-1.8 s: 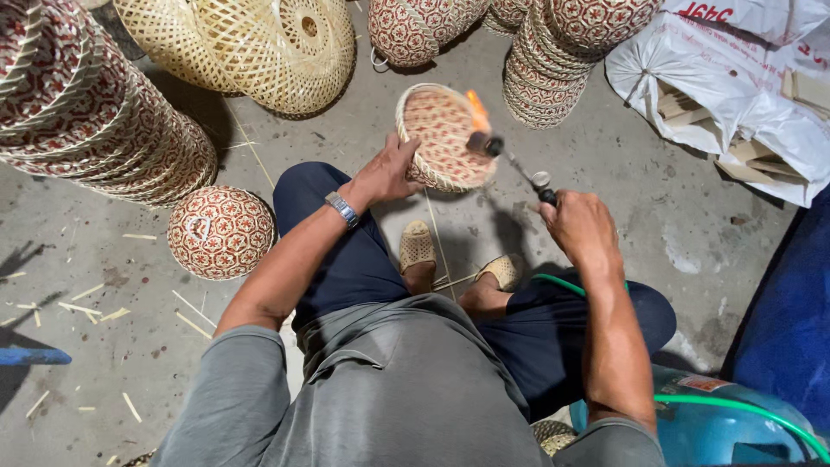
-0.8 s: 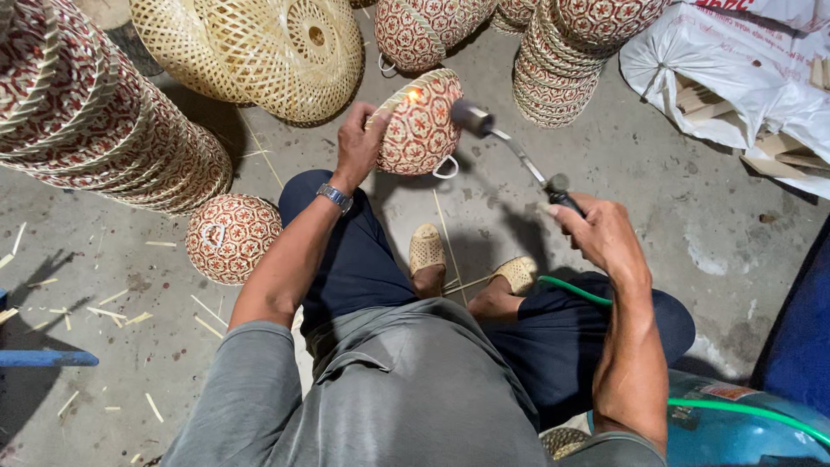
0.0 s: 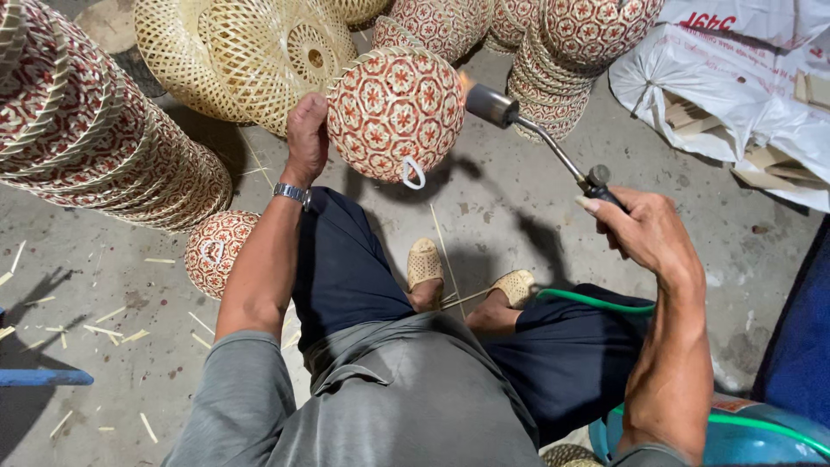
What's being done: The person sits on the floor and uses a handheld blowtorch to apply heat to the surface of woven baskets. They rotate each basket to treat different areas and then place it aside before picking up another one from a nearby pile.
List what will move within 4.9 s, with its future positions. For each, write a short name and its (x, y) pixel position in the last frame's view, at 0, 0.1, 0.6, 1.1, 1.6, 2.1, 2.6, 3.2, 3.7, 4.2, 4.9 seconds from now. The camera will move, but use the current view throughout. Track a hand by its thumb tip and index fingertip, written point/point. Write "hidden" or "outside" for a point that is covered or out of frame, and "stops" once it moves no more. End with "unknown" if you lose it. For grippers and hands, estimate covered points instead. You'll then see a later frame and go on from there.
gas blowtorch: (554, 147) (549, 153) (549, 148) (530, 155) (521, 155) (525, 151) (538, 146) (540, 144) (558, 136) (540, 138) (515, 154)
red-patterned woven basket: (396, 114) (393, 115) (388, 100) (390, 87) (378, 74) (386, 61) (389, 52) (399, 72) (411, 102) (421, 103) (402, 91)
left hand: (320, 99)/(329, 109) (314, 94)/(329, 106) (311, 99)/(342, 90) (323, 104)/(349, 92) (326, 95)/(342, 81) (339, 77)/(355, 90) (324, 63)/(334, 82) (354, 75)/(358, 86) (363, 94)/(366, 102) (380, 101)/(391, 106) (361, 104)/(373, 91)
right hand: (589, 202)/(607, 229) (589, 208)/(603, 234) (589, 207)/(603, 232) (569, 211)/(581, 233) (549, 208)/(555, 228) (549, 201)/(556, 222) (569, 199)/(573, 224) (568, 193)/(578, 221) (584, 177)/(594, 207) (577, 186)/(592, 214) (548, 206)/(559, 200)

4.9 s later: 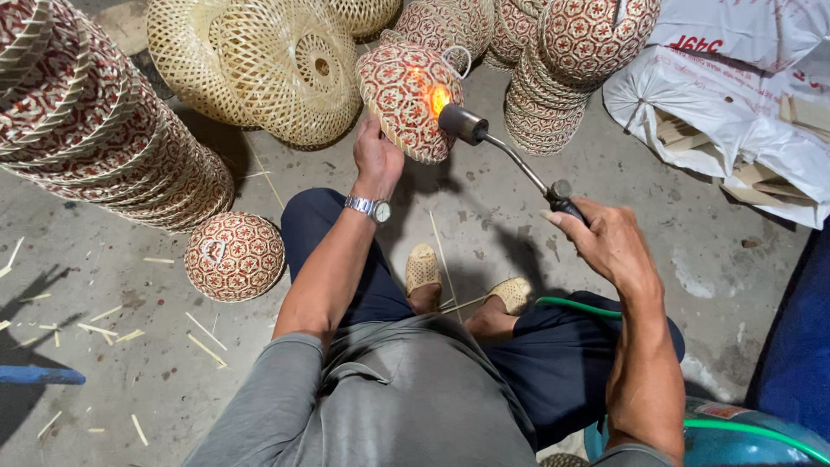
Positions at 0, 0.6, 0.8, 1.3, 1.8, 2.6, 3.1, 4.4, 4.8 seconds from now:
gas blowtorch: (521, 165) (561, 160) (574, 145) (576, 144) (551, 135) (556, 126) (547, 122) (543, 121) (585, 114)
red-patterned woven basket: (411, 101) (415, 79) (410, 70) (308, 57) (284, 162) (234, 230) (243, 235) (236, 229) (230, 234)
left hand: (371, 113)/(382, 101) (351, 102)/(357, 85) (345, 88)/(357, 79) (259, 76)/(260, 64) (214, 206)/(211, 188) (185, 279)/(180, 265) (189, 263)/(171, 272) (230, 224)/(212, 220) (242, 213)/(222, 206)
right hand: (553, 217)/(563, 212) (585, 203)/(593, 231) (596, 196)/(605, 225) (591, 195)/(595, 222) (566, 185)/(570, 212) (575, 180)/(580, 208) (571, 187)/(576, 210) (561, 185)/(564, 206) (584, 174)/(579, 197)

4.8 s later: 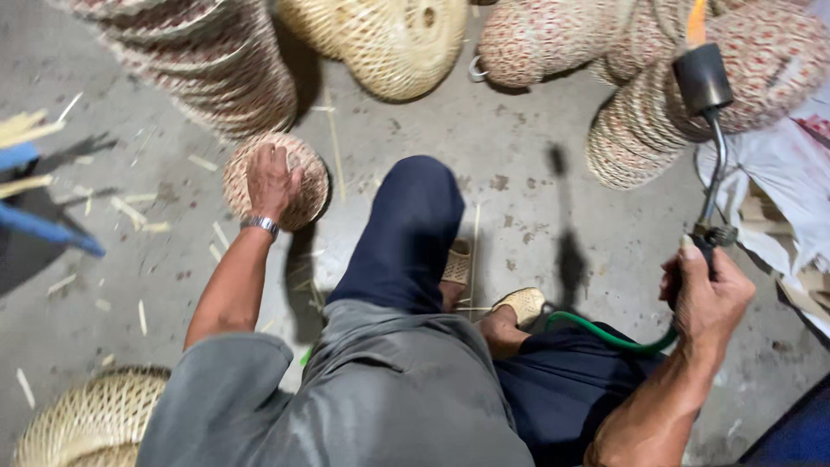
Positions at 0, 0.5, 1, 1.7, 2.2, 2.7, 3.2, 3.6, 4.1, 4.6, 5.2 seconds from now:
gas blowtorch: (716, 182) outside outside outside (815, 211) (745, 197) (748, 193) (744, 214) (658, 221) (575, 236) (622, 228)
red-patterned woven basket: (768, 62) (768, 62) (787, 61) (679, 68) (479, 118) (495, 124) (475, 165) (475, 117) (450, 64) (471, 75) (447, 84)
tall stack of patterned baskets: (648, 123) (648, 123) (662, 140) (685, 131) (623, 113) (698, 160) (744, 163) stops
small bunch of nested patterned baskets: hidden hidden hidden hidden hidden (610, 154) (809, 279) (755, 337) (746, 333) outside outside
left hand: (303, 169)/(286, 156) (466, 124)/(467, 95) (740, 111)/(759, 59) (604, 87)/(604, 83) (417, 120)/(418, 124) (425, 129)/(435, 140) (427, 174)/(429, 185) (421, 131)/(427, 124) (386, 71)/(401, 62) (419, 58)/(428, 40) (397, 81)/(423, 71)
right hand: (690, 244)/(674, 265) (784, 257)/(759, 273) (824, 273)/(795, 278) (802, 263)/(776, 275) (766, 259)/(747, 269) (661, 253)/(660, 257) (638, 243)/(645, 253) (651, 261)/(660, 271) (622, 282)/(625, 287) (597, 302)/(593, 299) (637, 292)/(637, 308)

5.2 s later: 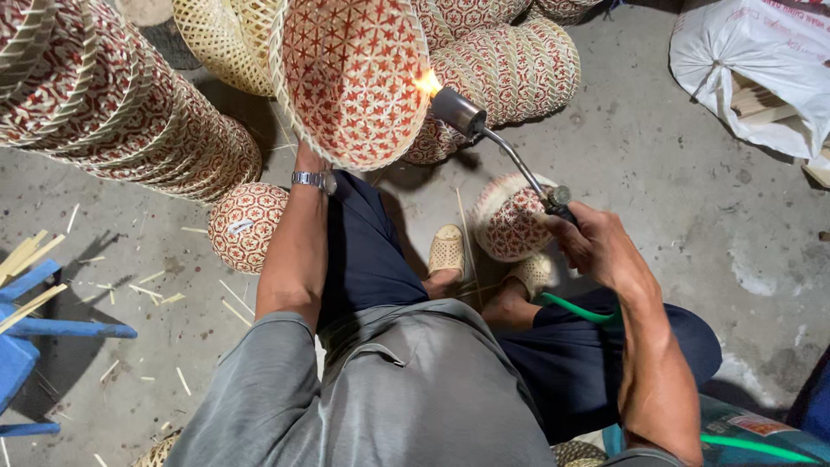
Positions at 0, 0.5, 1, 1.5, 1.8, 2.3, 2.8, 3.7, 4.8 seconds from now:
gas blowtorch: (519, 163) (540, 153) (557, 139) (541, 129) (517, 144) (508, 195) (525, 121) (546, 130) (584, 134)
red-patterned woven basket: (350, 78) (358, 89) (383, 109) (413, 118) (424, 114) (420, 90) (430, 104) (444, 119) (467, 161)
left hand: (306, 90)/(329, 73) (314, 99)/(338, 88) (334, 104)/(354, 95) (350, 106)/(371, 101) (365, 102)/(385, 103) (362, 92)/(385, 83) (377, 95)/(393, 91) (392, 128)/(412, 115) (407, 171)/(419, 173)
right hand: (546, 218)/(555, 233) (568, 208)/(586, 241) (587, 197)/(601, 233) (576, 194)/(589, 226) (562, 211)/(576, 235) (569, 243)/(563, 241) (549, 176)/(578, 187) (549, 202)/(564, 206) (580, 196)/(587, 195)

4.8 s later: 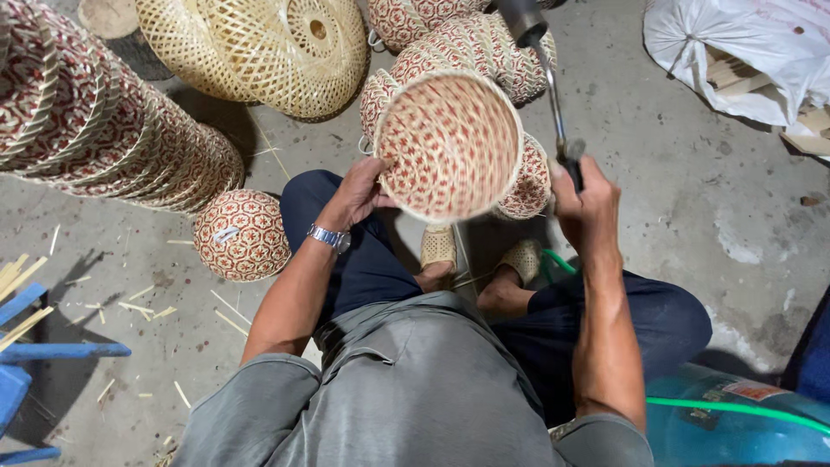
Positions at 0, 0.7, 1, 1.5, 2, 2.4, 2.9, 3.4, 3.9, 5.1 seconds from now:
gas blowtorch: (554, 104) (487, 143) (476, 140) (485, 150) (472, 186) (479, 181) (462, 181) (449, 169) (449, 146) (531, 149)
red-patterned woven basket: (447, 145) (419, 100) (417, 97) (414, 90) (408, 79) (385, 77) (371, 84) (418, 93) (433, 106) (354, 92)
left hand: (390, 159)/(403, 161) (394, 161)/(385, 143) (394, 161)/(377, 140) (388, 157)/(366, 134) (378, 140)/(364, 122) (369, 138)/(368, 129) (374, 150)/(367, 140) (392, 156)/(392, 147) (398, 160)/(404, 151) (383, 102)/(372, 105)
right hand: (555, 164)/(563, 163) (497, 204)/(508, 207) (483, 195)/(494, 196) (499, 207)/(508, 200) (506, 239)/(502, 220) (513, 233)/(515, 215) (494, 228)/(489, 211) (483, 214)/(480, 201) (474, 194)/(480, 184) (552, 210)/(545, 204)

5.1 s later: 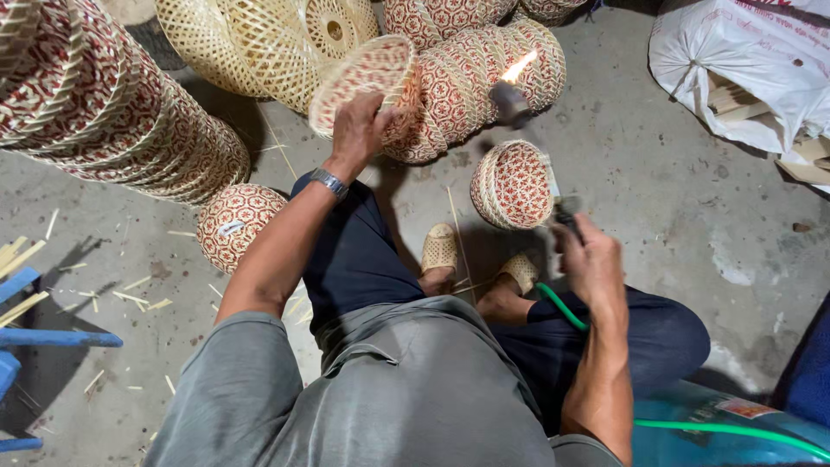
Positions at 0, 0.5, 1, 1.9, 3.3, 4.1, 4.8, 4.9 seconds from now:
gas blowtorch: (545, 166) (508, 166) (533, 150) (537, 151) (519, 165) (511, 156) (524, 147) (538, 130)
red-patterned woven basket: (367, 93) (400, 103) (398, 109) (372, 73) (392, 41) (367, 38) (372, 49) (375, 54)
left hand: (395, 105)/(384, 108) (375, 93)/(375, 88) (347, 79)/(351, 91) (281, 63)/(314, 48) (325, 68)/(344, 59) (296, 58)/(316, 44) (307, 48)/(317, 76) (315, 54)/(326, 77)
right hand: (561, 229)/(554, 222) (539, 220)/(532, 213) (570, 214)/(570, 228) (576, 216)/(579, 240) (549, 222)/(547, 242) (541, 215)/(542, 236) (560, 208)/(566, 229) (568, 195)/(566, 212)

